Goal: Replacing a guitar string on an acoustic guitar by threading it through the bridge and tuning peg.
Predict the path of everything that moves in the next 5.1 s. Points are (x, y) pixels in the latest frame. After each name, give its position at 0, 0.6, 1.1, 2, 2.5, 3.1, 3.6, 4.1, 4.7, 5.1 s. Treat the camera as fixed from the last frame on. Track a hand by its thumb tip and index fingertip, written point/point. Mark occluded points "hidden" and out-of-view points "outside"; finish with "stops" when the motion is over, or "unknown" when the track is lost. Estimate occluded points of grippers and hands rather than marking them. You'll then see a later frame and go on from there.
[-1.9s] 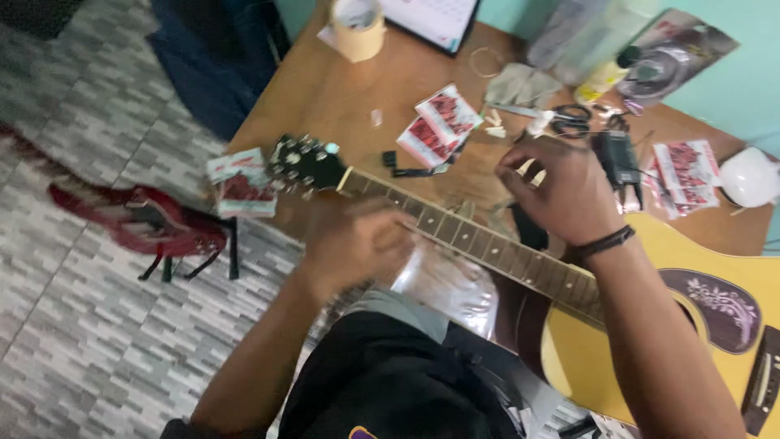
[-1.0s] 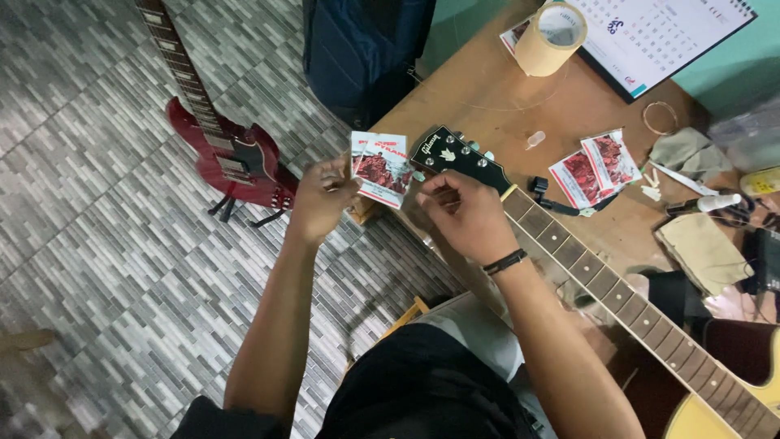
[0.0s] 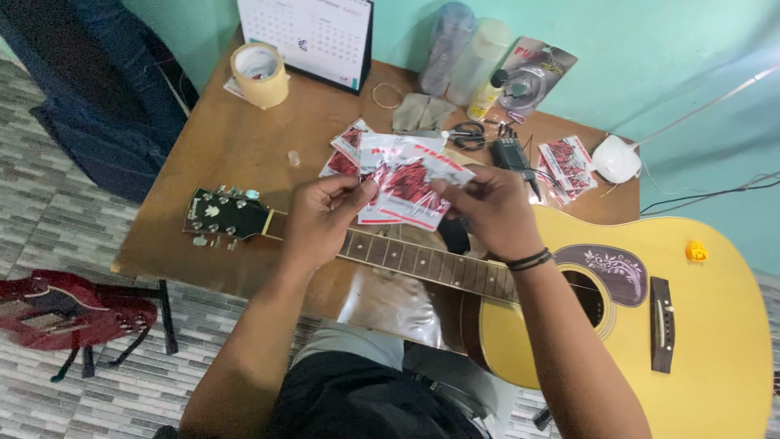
red and white Pyramid string packet: (392, 171) (428, 151) (422, 170) (431, 180) stops
red and white Pyramid string packet: (420, 189) (494, 155) (495, 164) (443, 209) (465, 233) (480, 249) (419, 189) (405, 202) (460, 197) (460, 197)
thin guitar string with green tag: hidden hidden hidden hidden hidden (501, 229) (527, 210) (520, 194) (492, 239) (494, 261)
left hand: (371, 186)/(370, 192) (405, 154)/(394, 161) (404, 180)/(399, 169) (409, 213)/(432, 177) (439, 215)/(444, 218) (464, 222)/(460, 226) (399, 186)/(395, 176) (384, 199)/(371, 188) (487, 211)/(488, 224) (495, 235)/(492, 251)
right hand: (443, 188)/(447, 186) (513, 169)/(508, 174) (509, 175)/(509, 174) (456, 184)/(454, 193) (510, 220)/(488, 221) (490, 243)/(488, 233) (557, 196)/(562, 192) (550, 200)/(553, 198) (521, 232)/(520, 221) (528, 241)/(524, 234)

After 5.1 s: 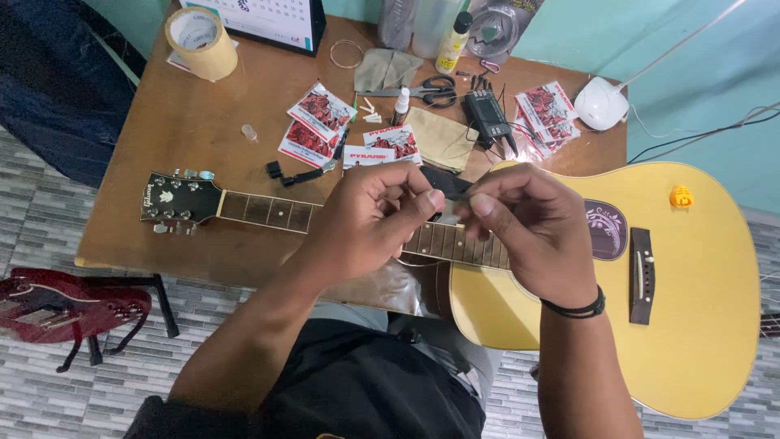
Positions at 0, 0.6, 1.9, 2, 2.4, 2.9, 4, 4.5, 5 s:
thin guitar string with green tag: (436, 226) (460, 227) (458, 221) (458, 222) (460, 204) (457, 179) (352, 200) (328, 210) (411, 228)
left hand: (433, 197)/(434, 215) (451, 205)/(445, 219) (462, 210)/(435, 212) (462, 206)/(432, 211) (434, 168)/(422, 194) (290, 100)/(320, 118) outside (21, 159)/(16, 133) unknown
right hand: (473, 201)/(469, 193) (476, 236)/(486, 202) (464, 221)/(471, 210) (466, 219)/(476, 210) (522, 191)/(538, 160) (617, 169)/(596, 150) (559, 280)/(557, 251) (654, 283)/(653, 263) (698, 296)/(694, 287)

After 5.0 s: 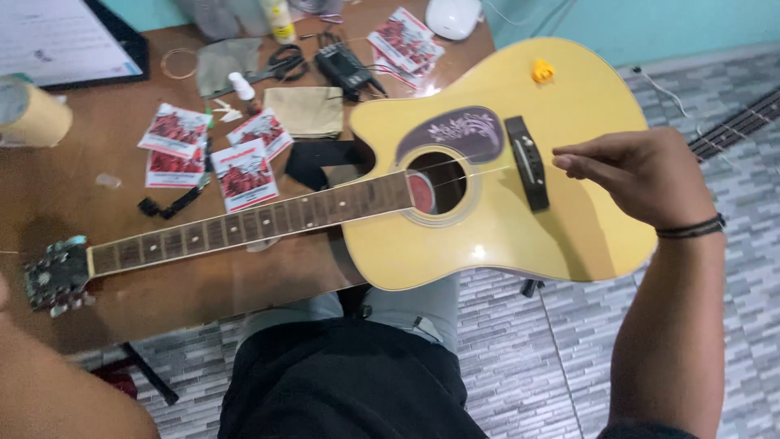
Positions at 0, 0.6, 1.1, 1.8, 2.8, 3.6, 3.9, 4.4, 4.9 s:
thin guitar string with green tag: (280, 212) (521, 189) (365, 182) (318, 178) (325, 178) (292, 193) (293, 192) (256, 203) (149, 215)
right hand: (562, 164)/(559, 157) (536, 194)/(542, 194) (561, 140)/(564, 141) (547, 140)/(548, 138) (532, 154)/(538, 148) (523, 159)/(532, 158) (516, 162)/(514, 149) (349, 193)/(343, 186) (179, 212)/(195, 214)

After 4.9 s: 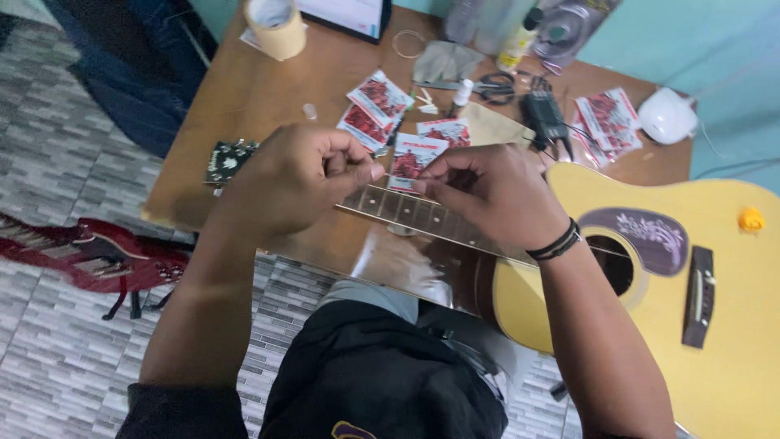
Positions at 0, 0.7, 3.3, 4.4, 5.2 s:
thin guitar string with green tag: (400, 176) (259, 142) (454, 202) stops
left hand: (380, 172)/(367, 193) (231, 148)/(236, 154) unknown
right hand: (421, 185)/(425, 192) (285, 153)/(282, 150) (723, 297)/(724, 295) (753, 302)/(755, 302) (718, 303)/(720, 297)

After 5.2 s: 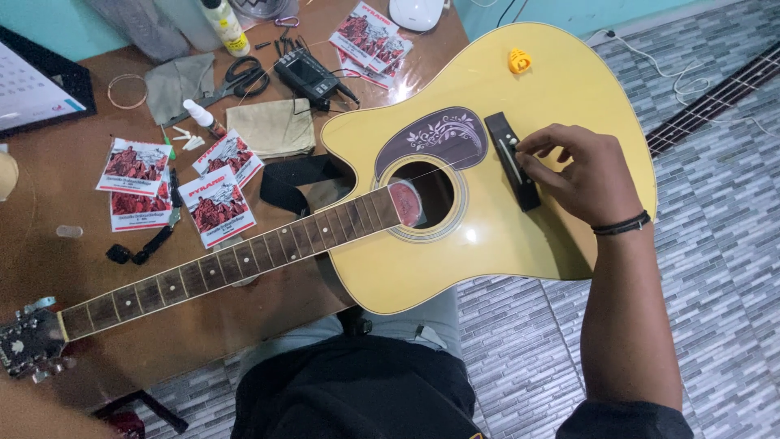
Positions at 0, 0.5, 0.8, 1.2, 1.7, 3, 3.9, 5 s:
thin guitar string with green tag: (268, 226) (351, 134) (347, 112) (339, 107) (337, 104) (324, 102) (323, 91) (316, 97)
left hand: (38, 140)/(8, 130) (527, 144)/(530, 114) (521, 129)/(502, 126) (524, 114)/(509, 118) (503, 119)/(492, 125) (509, 126)/(492, 130) (502, 128)/(491, 132) (480, 132)/(471, 147)
right hand: (521, 160)/(519, 155) (534, 149)/(529, 144) (539, 142)/(538, 142) (519, 153)/(519, 144) (526, 139)/(524, 134) (523, 142)/(527, 138) (530, 141)/(532, 125) (527, 142)/(519, 131)

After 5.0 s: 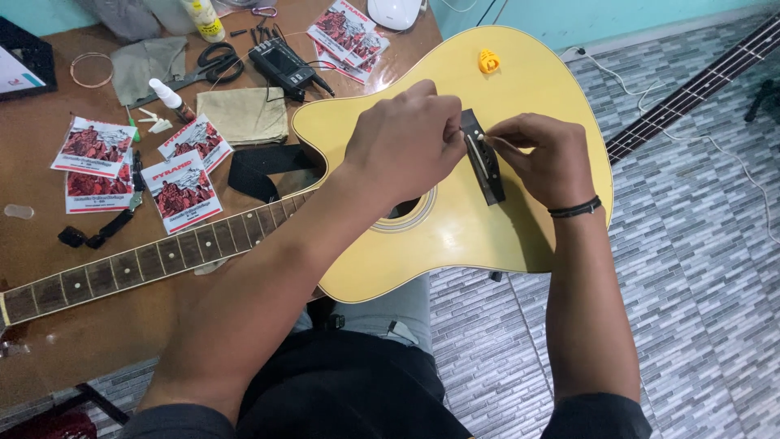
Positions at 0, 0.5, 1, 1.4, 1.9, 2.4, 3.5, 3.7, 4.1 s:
thin guitar string with green tag: (286, 85) (293, 92) (402, 141) (310, 173) (102, 232) outside (62, 283) (42, 296) (52, 292)
left hand: (448, 127)/(438, 141) (452, 133)/(443, 145) (400, 144)/(382, 147) (272, 179)/(265, 189) (65, 241)/(66, 247) outside outside outside outside
right hand: (494, 142)/(486, 131) (485, 148)/(480, 134) (472, 150)/(470, 152) (406, 166)/(409, 160) (128, 232)/(137, 224) outside outside outside outside

